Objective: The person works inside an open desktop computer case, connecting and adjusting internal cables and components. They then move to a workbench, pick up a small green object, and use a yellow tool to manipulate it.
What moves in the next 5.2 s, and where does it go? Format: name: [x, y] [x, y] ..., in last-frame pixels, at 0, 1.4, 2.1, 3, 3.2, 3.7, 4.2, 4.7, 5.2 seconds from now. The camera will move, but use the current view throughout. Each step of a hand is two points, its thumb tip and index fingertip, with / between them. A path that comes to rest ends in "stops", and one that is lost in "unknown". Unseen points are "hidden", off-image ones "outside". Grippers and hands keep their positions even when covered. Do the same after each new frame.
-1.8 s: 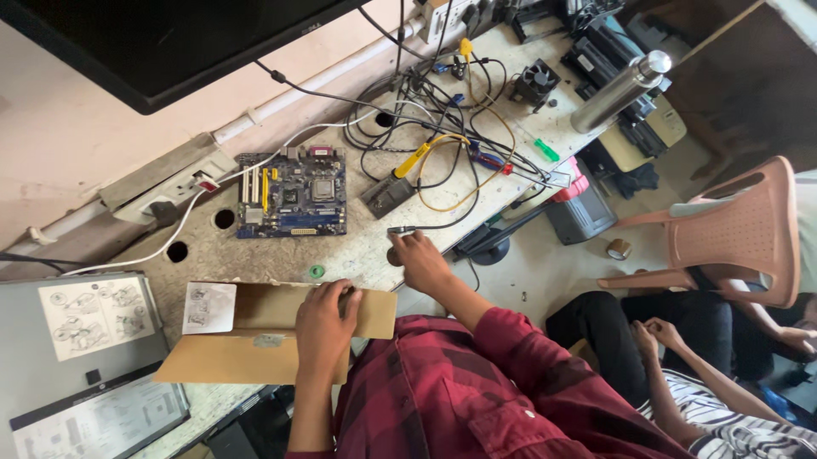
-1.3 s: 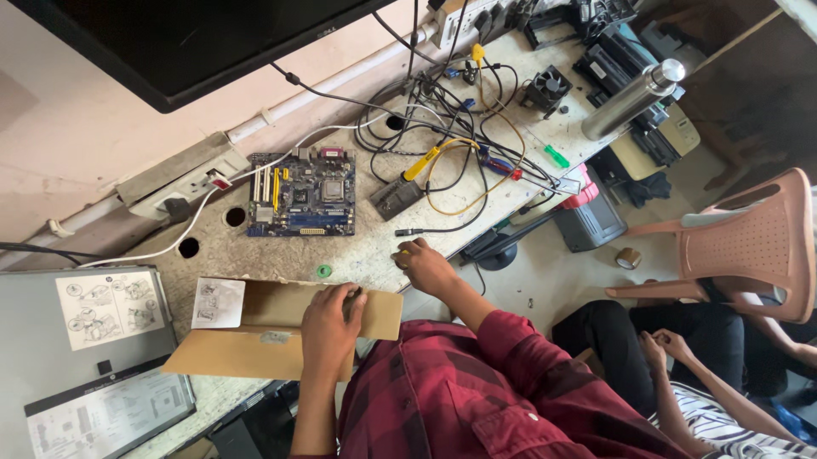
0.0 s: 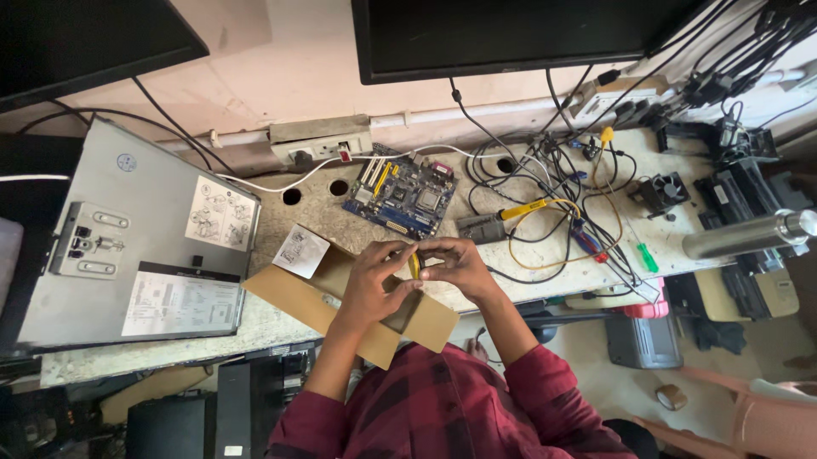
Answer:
round yellow tin lid: [415, 264] [406, 269] [406, 270] [400, 281] [408, 281] [408, 280] [406, 281] [399, 282] [402, 298]
small round flux tin: [411, 265] [402, 271] [401, 269] [395, 284] [400, 285] [401, 284] [401, 284] [394, 282] [396, 299]
left hand: [419, 284]/[414, 247] [408, 288]/[407, 252] [401, 288]/[391, 261] [401, 306]/[394, 268] [401, 306]/[399, 269] [397, 304]/[395, 268] [398, 303]/[399, 268] [391, 299]/[389, 269] [399, 312]/[390, 281]
right hand: [424, 276]/[417, 249] [416, 279]/[410, 254] [406, 273]/[401, 262] [406, 293]/[398, 270] [410, 297]/[400, 271] [410, 298]/[401, 263] [412, 299]/[402, 265] [403, 298]/[393, 266] [408, 315]/[398, 283]

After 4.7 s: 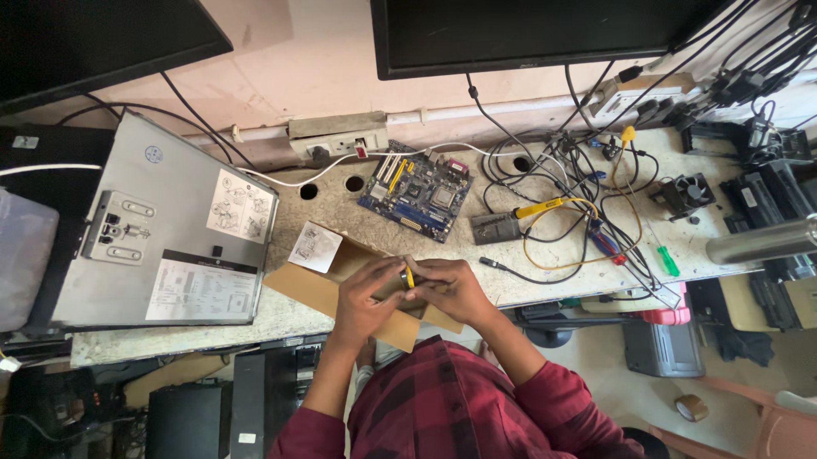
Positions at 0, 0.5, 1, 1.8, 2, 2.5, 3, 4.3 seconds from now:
round yellow tin lid: [410, 277] [412, 292] [418, 274] [415, 277] [414, 274] [425, 261] [424, 264] [420, 280]
small round flux tin: [405, 277] [407, 294] [412, 273] [410, 276] [409, 273] [421, 257] [421, 259] [415, 280]
left hand: [402, 294]/[401, 263] [409, 307]/[401, 275] [417, 294]/[408, 248] [419, 292]/[412, 252] [416, 288]/[414, 249] [417, 279]/[414, 245] [413, 275]/[413, 248] [415, 301]/[422, 262]
right hand: [413, 293]/[404, 260] [418, 309]/[409, 278] [418, 290]/[417, 258] [418, 289]/[418, 262] [418, 283]/[422, 261] [432, 259]/[431, 242] [430, 263]/[428, 247] [427, 289]/[419, 258]

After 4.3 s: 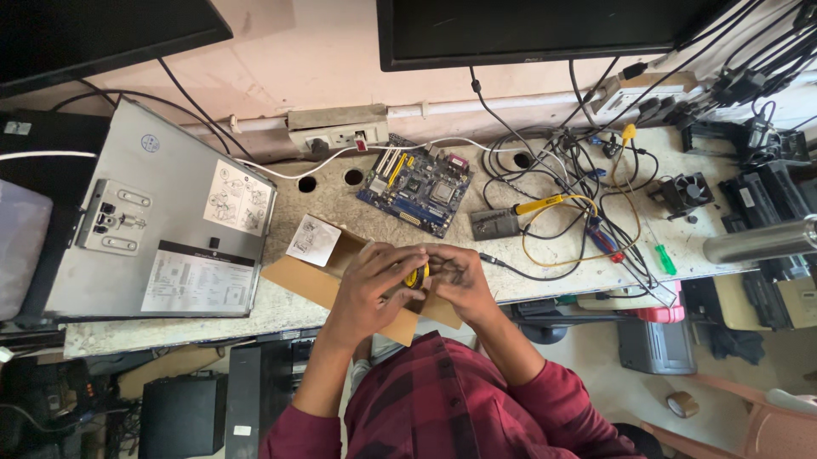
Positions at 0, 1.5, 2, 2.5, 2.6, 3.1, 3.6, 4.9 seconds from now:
open brown cardboard box: [345, 274] [345, 274] [345, 274] [345, 274] [345, 274] [345, 274] [345, 274] [339, 293]
round yellow tin lid: [420, 274] [429, 267] [424, 273] [422, 261] [425, 260] [411, 266] [415, 274] [389, 276]
small round flux tin: [415, 274] [426, 263] [423, 269] [421, 262] [424, 261] [410, 262] [413, 269] [387, 279]
left hand: [415, 296]/[422, 256] [415, 279]/[429, 246] [420, 280]/[423, 258] [415, 272]/[416, 254] [411, 273]/[417, 255] [397, 270]/[402, 253] [404, 274]/[407, 262] [322, 293]/[308, 257]
right hand: [427, 284]/[419, 253] [425, 274]/[427, 251] [427, 273]/[432, 257] [426, 275]/[419, 240] [427, 274]/[419, 242] [416, 274]/[412, 248] [425, 276]/[419, 263] [419, 270]/[400, 255]

